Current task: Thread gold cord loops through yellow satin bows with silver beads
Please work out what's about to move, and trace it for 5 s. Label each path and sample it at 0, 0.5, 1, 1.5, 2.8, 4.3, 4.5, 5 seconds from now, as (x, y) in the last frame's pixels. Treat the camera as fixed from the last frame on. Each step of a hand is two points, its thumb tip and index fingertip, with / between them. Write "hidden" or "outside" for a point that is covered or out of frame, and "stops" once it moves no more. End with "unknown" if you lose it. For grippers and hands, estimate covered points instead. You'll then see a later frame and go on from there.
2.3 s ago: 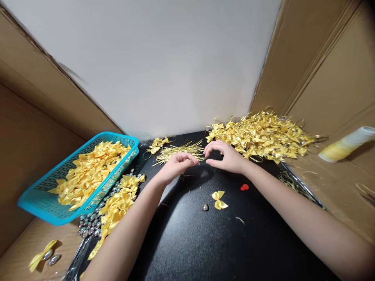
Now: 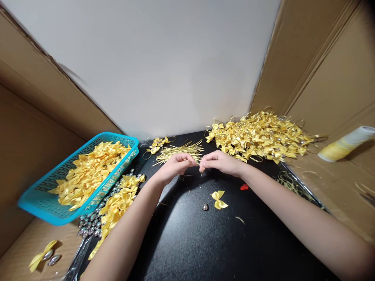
needle with yellow thread: (200, 166) (200, 166) (198, 165) (204, 171) (206, 172) (208, 166) (209, 171) (222, 176)
left hand: (194, 163)/(193, 167) (193, 162)/(191, 165) (191, 162)/(190, 166) (203, 172)/(209, 162) (200, 173)/(200, 177) (203, 169)/(201, 173) (205, 172)/(204, 175) (218, 177)/(216, 182)
right hand: (200, 165)/(201, 172) (203, 168)/(203, 173) (204, 170)/(205, 175) (207, 171)/(206, 176) (208, 171)/(209, 177) (221, 161)/(223, 164) (249, 129)/(247, 131) (329, 191)/(328, 183)

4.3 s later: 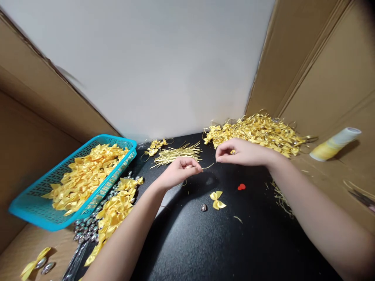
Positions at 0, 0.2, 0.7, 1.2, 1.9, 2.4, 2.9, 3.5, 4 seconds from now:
pink thread snips: (367, 202) (367, 202) (367, 202) outside (344, 218) (347, 214) (344, 213) (341, 214) (338, 216)
needle with yellow thread: (206, 167) (207, 172) (220, 176) (247, 189) (287, 199) (303, 205) stops
left hand: (201, 170)/(200, 174) (204, 173)/(202, 176) (216, 177)/(214, 182) (245, 191)/(240, 198) (286, 199)/(281, 206) (308, 206)/(300, 213) (310, 209)/(302, 216) stops
right hand: (219, 162)/(221, 164) (244, 131)/(243, 133) (320, 188)/(319, 181) (367, 207)/outside (315, 216)/(293, 228) (316, 213)/(297, 225) (315, 213)/(301, 226) (319, 213)/(305, 229) (320, 213)/(304, 227)

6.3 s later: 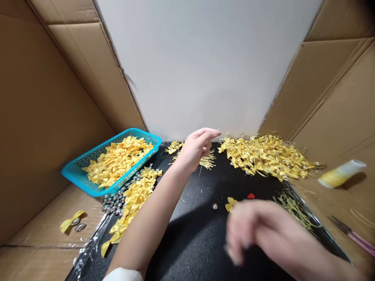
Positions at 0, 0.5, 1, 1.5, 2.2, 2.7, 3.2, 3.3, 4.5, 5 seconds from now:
yellow satin bow: (230, 205) (230, 205) (230, 205) (230, 205) (235, 188) (226, 157) (229, 161) (229, 161) (228, 156) (224, 156)
needle with yellow thread: (219, 133) (217, 152) (224, 158) (239, 160) (267, 163) (239, 178) (240, 177) (240, 177) (240, 181) (235, 182)
left hand: (218, 133)/(218, 137) (223, 138)/(222, 142) (230, 146)/(227, 151) (238, 179)/(245, 171) (233, 192)/(233, 191) (235, 160)/(226, 156) (230, 159)/(224, 160) (230, 159)/(224, 161) (231, 157)/(227, 156) (230, 159)/(228, 159)
right hand: (235, 217)/(220, 220) (214, 162)/(212, 157) (237, 149)/(238, 144) unknown

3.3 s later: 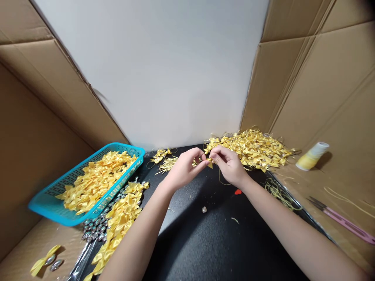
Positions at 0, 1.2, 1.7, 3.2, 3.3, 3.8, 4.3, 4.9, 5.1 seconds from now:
yellow satin bow: (210, 162) (208, 157) (205, 158) (205, 159) (205, 160) (206, 153) (211, 154) stops
needle with yellow thread: (220, 177) (220, 181) (217, 183) (214, 182) (215, 182) (215, 178) (218, 178) stops
left hand: (209, 161)/(204, 163) (210, 159)/(208, 158) (210, 160)/(209, 160) (205, 156)/(200, 158) (205, 156)/(200, 158) (202, 154)/(201, 154) (209, 159)/(207, 157) (208, 160)/(208, 156) (206, 157)/(207, 152)
right hand: (211, 153)/(211, 161) (214, 160)/(214, 166) (211, 164)/(213, 170) (207, 163)/(211, 169) (207, 163)/(211, 168) (210, 154)/(210, 161) (215, 149)/(216, 156) (218, 148)/(217, 155) (215, 153)/(216, 160)

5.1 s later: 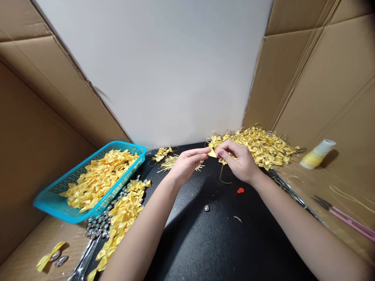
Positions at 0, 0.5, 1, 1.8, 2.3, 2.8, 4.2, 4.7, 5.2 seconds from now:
yellow satin bow: (212, 153) (211, 149) (211, 150) (210, 150) (208, 164) (205, 181) (207, 185) (206, 185) (210, 189)
needle with yellow thread: (221, 175) (217, 179) (217, 179) (215, 178) (212, 181) (210, 191) (212, 190) (212, 188) (213, 182)
left hand: (209, 155)/(210, 150) (207, 155)/(209, 146) (207, 156)/(209, 147) (207, 156)/(209, 147) (206, 168)/(208, 160) (204, 185)/(203, 181) (206, 188)/(208, 183) (207, 189)/(208, 183) (208, 190)/(210, 185)
right hand: (218, 150)/(219, 158) (214, 158)/(217, 165) (214, 158)/(219, 166) (214, 158)/(218, 166) (214, 172)/(217, 180) (214, 193)/(219, 201) (215, 195)/(218, 202) stops

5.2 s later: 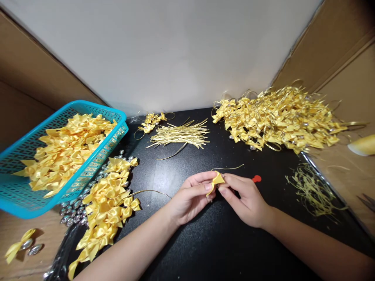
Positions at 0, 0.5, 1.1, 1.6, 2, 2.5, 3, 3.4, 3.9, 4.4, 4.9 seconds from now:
yellow satin bow: (217, 182) (212, 180) (216, 184) (215, 186) (214, 177) (207, 173) (211, 174) stops
silver bead: (210, 200) (210, 200) (210, 200) (210, 200) (210, 200) (210, 200) (208, 196) (208, 188) (208, 177) (209, 177) (206, 158)
needle with yellow thread: (221, 171) (221, 172) (221, 171) (222, 172) (235, 171) (264, 161) (253, 176) (216, 177) stops
left hand: (214, 187)/(217, 176) (211, 185)/(213, 174) (215, 189)/(218, 177) (220, 189)/(222, 176) (216, 184)/(218, 174) (207, 177)/(212, 171) (211, 204)/(208, 196) (209, 188)/(209, 191) (210, 175)/(211, 176) (212, 176)/(210, 176) (210, 176)/(206, 174)
right hand: (221, 188)/(224, 200) (222, 190)/(221, 200) (220, 188)/(222, 199) (223, 182)/(220, 179) (248, 160)/(245, 165) outside (281, 148)/(280, 140) (214, 176)/(214, 180) (215, 186)/(213, 180) stops

